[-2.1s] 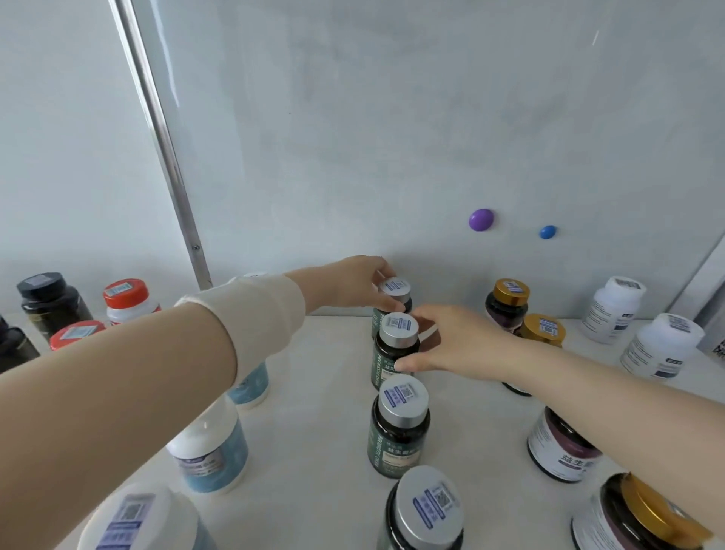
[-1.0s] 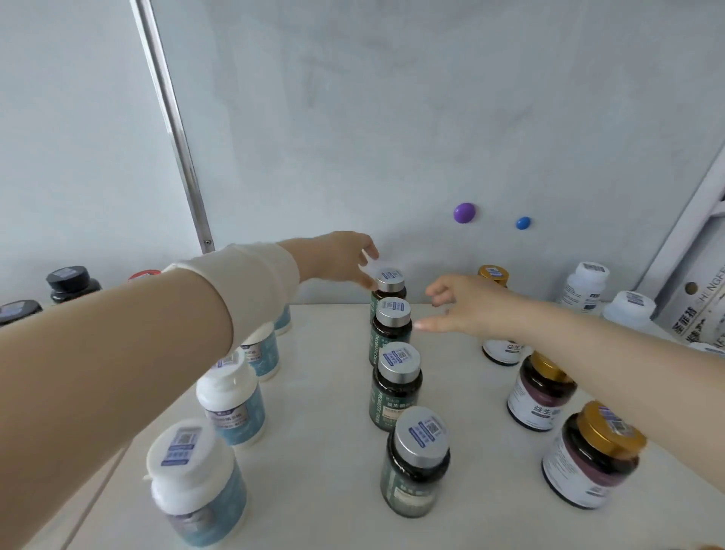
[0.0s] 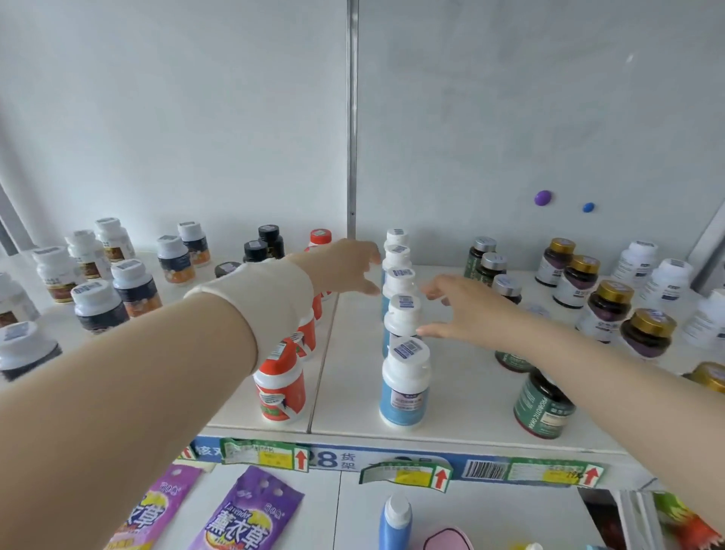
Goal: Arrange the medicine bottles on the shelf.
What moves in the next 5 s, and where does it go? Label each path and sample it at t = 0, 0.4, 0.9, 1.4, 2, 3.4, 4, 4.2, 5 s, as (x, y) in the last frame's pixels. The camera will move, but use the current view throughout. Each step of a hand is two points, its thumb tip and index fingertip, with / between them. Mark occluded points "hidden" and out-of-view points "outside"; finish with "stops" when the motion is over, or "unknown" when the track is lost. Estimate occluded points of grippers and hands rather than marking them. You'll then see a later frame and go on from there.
white bottle with blue label: (397, 259) (397, 259) (397, 259) (397, 259) (397, 259) (394, 265) (387, 270) stops
left hand: (379, 287)/(378, 259) (402, 290)/(397, 264) (408, 289)/(402, 269) (407, 290)/(404, 268) (355, 260)/(361, 236) (405, 246)/(400, 234) (396, 234)/(387, 217) (367, 221)/(363, 199) (282, 272)/(289, 247)
right hand: (410, 329)/(415, 288) (393, 333)/(405, 302) (393, 335)/(405, 308) (396, 336)/(407, 311) (451, 275)/(452, 241) (388, 270)/(390, 254) (407, 257)/(421, 246) (425, 247)/(440, 226) (282, 301)/(300, 267)

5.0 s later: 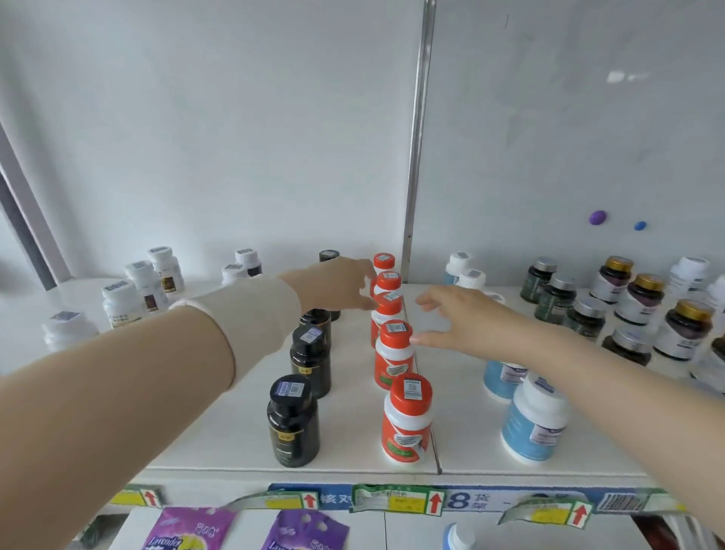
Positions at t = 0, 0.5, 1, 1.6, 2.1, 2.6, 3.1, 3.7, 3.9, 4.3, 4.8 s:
red bottle with red cap: (387, 284) (387, 284) (387, 284) (387, 284) (387, 284) (385, 287) (385, 288) (385, 285) (376, 294) stops
left hand: (380, 302)/(376, 276) (397, 316)/(393, 291) (397, 316)/(395, 295) (390, 315)/(390, 287) (352, 272)/(359, 249) (392, 267)/(388, 247) (391, 266)/(391, 252) (382, 267)/(385, 247) (358, 254)/(365, 233) (297, 286)/(309, 259) (306, 307)/(310, 279)
right hand: (403, 335)/(405, 298) (387, 357)/(400, 326) (392, 359)/(402, 334) (403, 347)/(420, 310) (429, 285)/(424, 253) (385, 294)/(392, 274) (384, 295)/(380, 278) (386, 289)/(386, 275) (400, 270)/(407, 245) (358, 290)/(359, 256) (304, 341)/(328, 307)

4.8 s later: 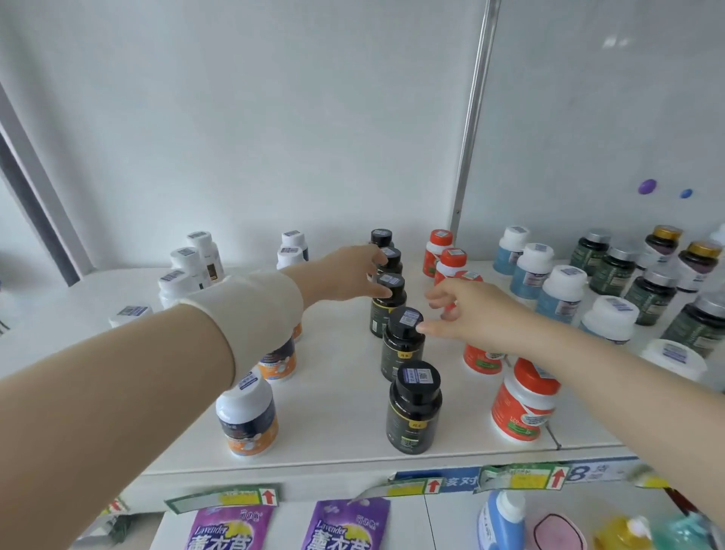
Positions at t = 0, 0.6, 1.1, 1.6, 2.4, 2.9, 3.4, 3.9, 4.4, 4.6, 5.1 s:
black bottle with gold band: (390, 261) (390, 261) (390, 261) (390, 261) (386, 267) (386, 267) (377, 274) stops
white bottle with navy and orange label: (276, 359) (276, 359) (276, 359) (276, 359) (276, 359) (276, 359) (276, 359) (276, 359) (280, 341) stops
left hand: (390, 290)/(383, 260) (397, 298)/(395, 280) (398, 302)/(395, 272) (347, 244)/(357, 220) (390, 249)/(387, 237) (387, 247)/(383, 224) (273, 267)/(286, 241) (259, 301)/(270, 269) (284, 304)/(291, 281) stops
right hand: (408, 325)/(416, 289) (402, 351)/(407, 322) (407, 341)/(404, 302) (426, 255)/(418, 225) (385, 275)/(388, 258) (386, 266)/(391, 244) (337, 268)/(339, 227) (269, 332)/(285, 291) (258, 358)/(279, 323) (260, 355)/(279, 324) (256, 359)/(289, 315)

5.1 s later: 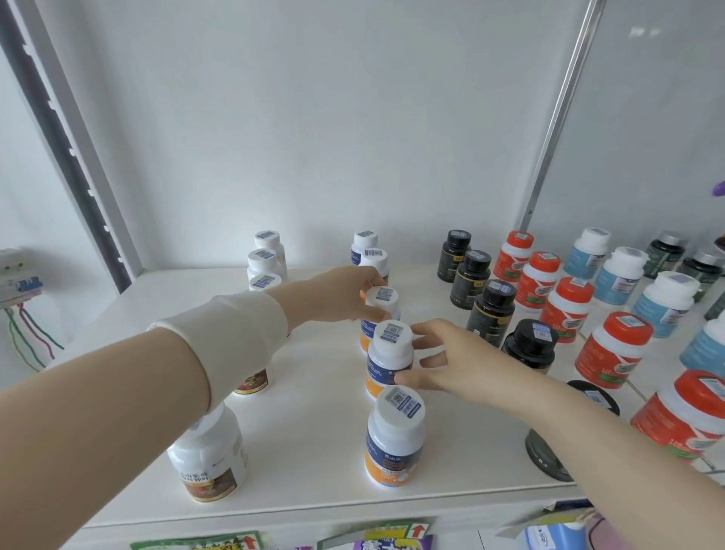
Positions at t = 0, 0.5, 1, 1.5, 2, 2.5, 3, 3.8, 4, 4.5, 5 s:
white bottle with navy and orange label: (364, 244) (364, 244) (363, 252) (365, 251) (362, 258) stops
white bottle with navy and orange label: (374, 263) (374, 263) (372, 274) (372, 274) (370, 280) stops
white bottle with brown label: (265, 284) (265, 284) (265, 284) (265, 284) (265, 284) (265, 284) (265, 284) (252, 299) stops
white bottle with brown label: (252, 381) (252, 381) (252, 381) (252, 381) (252, 381) (252, 381) (252, 381) (239, 353) stops
left hand: (389, 317)/(385, 289) (332, 259)/(337, 230) (369, 248)/(366, 226) (371, 251)/(370, 235) (366, 244)/(364, 223) (248, 260)/(258, 234) (252, 296)/(254, 263) (261, 301)/(258, 283) (255, 302)/(255, 283) (232, 303)/(234, 273) (193, 258)/(204, 234)
right hand: (386, 376)/(400, 324) (418, 268)/(419, 227) (375, 280)/(383, 253) (368, 281)/(376, 264) (374, 273)/(384, 250) (351, 254)/(358, 221) (228, 349)/(254, 297) (224, 365)/(250, 324) (222, 366)/(246, 328) (232, 347)/(264, 301) (300, 261)/(307, 229)

